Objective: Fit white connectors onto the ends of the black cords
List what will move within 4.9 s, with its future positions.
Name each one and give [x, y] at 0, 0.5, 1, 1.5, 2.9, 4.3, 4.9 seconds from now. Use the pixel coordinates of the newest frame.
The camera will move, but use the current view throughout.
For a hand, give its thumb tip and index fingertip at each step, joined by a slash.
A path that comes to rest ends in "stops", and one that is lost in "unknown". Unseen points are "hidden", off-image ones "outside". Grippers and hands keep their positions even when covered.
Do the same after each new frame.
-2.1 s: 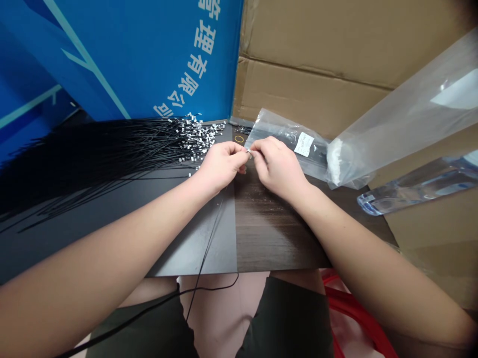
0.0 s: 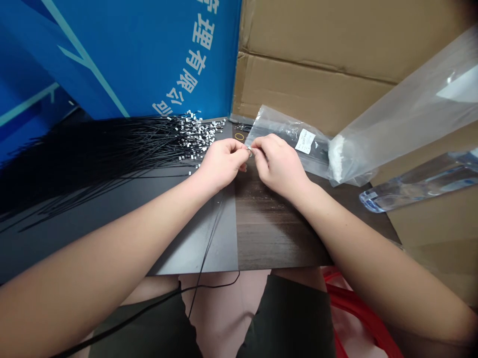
thin black cord: [212, 235] [212, 235] [202, 236] hidden hidden hidden hidden
thin black cord: hidden hidden hidden hidden hidden [364, 58] [298, 224]
small white connector: hidden hidden hidden [292, 172] hidden hidden [241, 144]
left hand: [250, 154]/[246, 161] [250, 154]/[246, 161] [256, 146]/[247, 158] [198, 106]/[189, 97] [250, 158]/[247, 164] [238, 147]/[238, 143] [249, 141]/[243, 142]
right hand: [256, 152]/[250, 154] [256, 152]/[249, 154] [278, 129]/[271, 130] [297, 160]/[295, 160] [241, 125]/[239, 128] unknown

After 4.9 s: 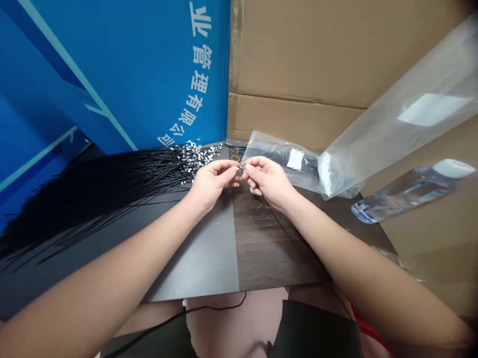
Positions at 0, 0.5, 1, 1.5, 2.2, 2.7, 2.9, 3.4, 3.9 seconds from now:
left hand: [243, 168]/[238, 167] [242, 170]/[237, 170] [241, 174]/[236, 168] [243, 179]/[239, 172] [243, 176]/[241, 179] [244, 174]/[239, 180] [242, 173]/[238, 177] [235, 169]/[233, 174] [239, 170]/[234, 176]
right hand: [239, 165]/[245, 167] [240, 169]/[245, 170] [239, 172]/[242, 172] [239, 181]/[236, 179] [240, 176]/[241, 176] [241, 176]/[241, 177] [241, 175]/[239, 174] [235, 177]/[240, 178] [233, 178]/[240, 182]

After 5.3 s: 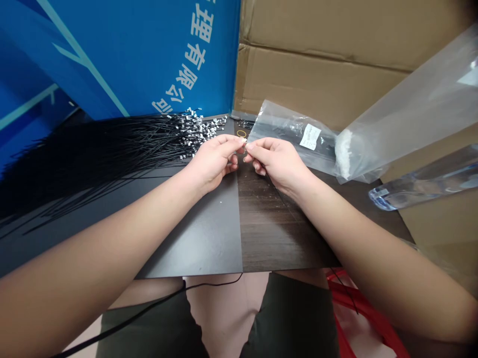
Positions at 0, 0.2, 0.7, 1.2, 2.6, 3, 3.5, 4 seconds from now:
thin black cord: [301, 227] [301, 227] [300, 226] [299, 227] [297, 232] [296, 232] [296, 232] [289, 229]

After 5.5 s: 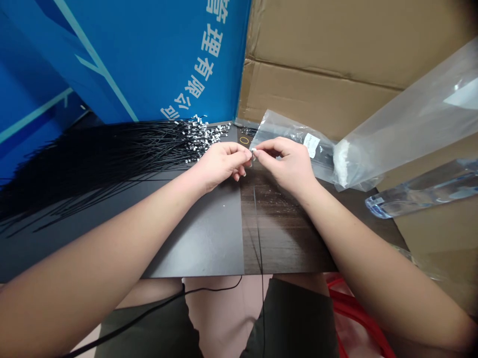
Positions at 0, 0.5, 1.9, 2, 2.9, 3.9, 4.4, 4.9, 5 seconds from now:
thin black cord: [259, 239] [259, 240] [233, 241] [232, 241] [228, 240] [221, 241] stops

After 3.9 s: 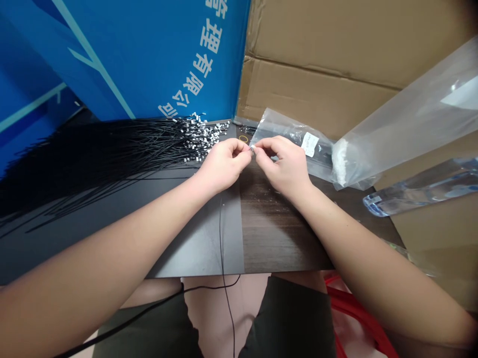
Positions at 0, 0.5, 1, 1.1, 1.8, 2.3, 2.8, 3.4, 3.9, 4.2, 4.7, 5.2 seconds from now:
small white connector: hidden hidden hidden hidden hidden hidden [298, 170] [298, 170] [293, 169] [262, 158] [247, 151] [247, 159]
left hand: [254, 152]/[249, 160] [254, 152]/[248, 157] [255, 153]/[246, 159] [256, 153]/[248, 159] [257, 154]/[246, 159] [260, 156]/[251, 166] [193, 109]/[189, 111] [255, 164]/[251, 171] [254, 163]/[250, 170] [259, 160]/[253, 169] [254, 150]/[247, 158] [249, 160]/[246, 166]
right hand: [258, 150]/[255, 154] [258, 150]/[254, 153] [259, 150]/[254, 153] [259, 149]/[253, 153] [259, 151]/[253, 155] [266, 141]/[265, 138] [297, 162]/[307, 165] [303, 167]/[306, 170] [295, 172]/[299, 174] [267, 160]/[266, 164] [250, 159]/[243, 162] [249, 124]/[245, 130]

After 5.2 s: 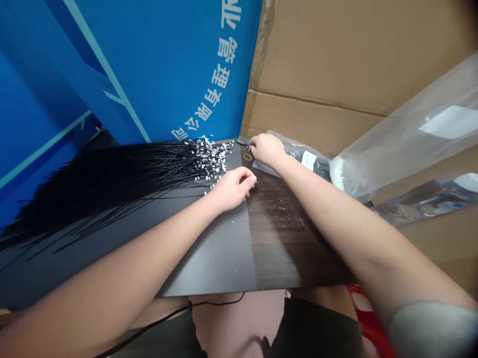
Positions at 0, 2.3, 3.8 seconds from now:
small white connector: [255, 179] [246, 156] [251, 165]
left hand: [256, 179]/[253, 185] [241, 153]/[239, 158] [259, 167]/[249, 171]

